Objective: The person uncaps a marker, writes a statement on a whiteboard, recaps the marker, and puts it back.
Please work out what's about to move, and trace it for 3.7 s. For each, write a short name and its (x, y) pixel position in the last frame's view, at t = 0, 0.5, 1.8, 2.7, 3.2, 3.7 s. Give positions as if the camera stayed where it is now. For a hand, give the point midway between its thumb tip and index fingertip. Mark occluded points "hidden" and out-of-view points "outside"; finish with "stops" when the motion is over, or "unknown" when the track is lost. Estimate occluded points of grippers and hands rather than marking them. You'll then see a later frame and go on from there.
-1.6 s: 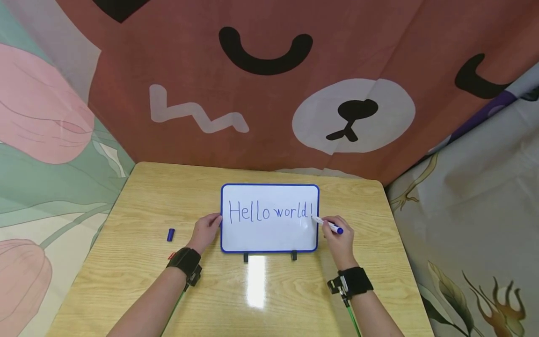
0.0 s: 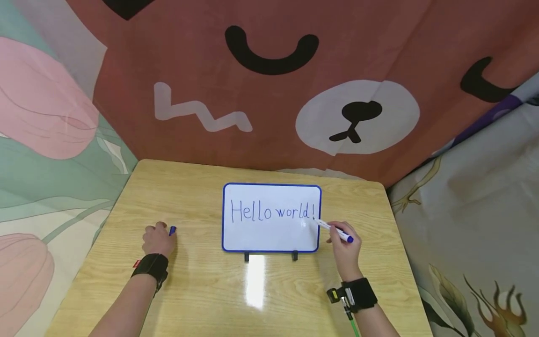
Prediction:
white marker with blue end: (335, 230) (339, 230) (292, 254) (288, 274) (285, 273) (287, 268)
blue marker cap: (173, 230) (177, 220) (258, 254) (261, 269) stops
left hand: (170, 230) (178, 222) (265, 258) (269, 278) (266, 277) (254, 280)
right hand: (332, 225) (336, 225) (297, 257) (288, 279) (283, 277) (288, 274)

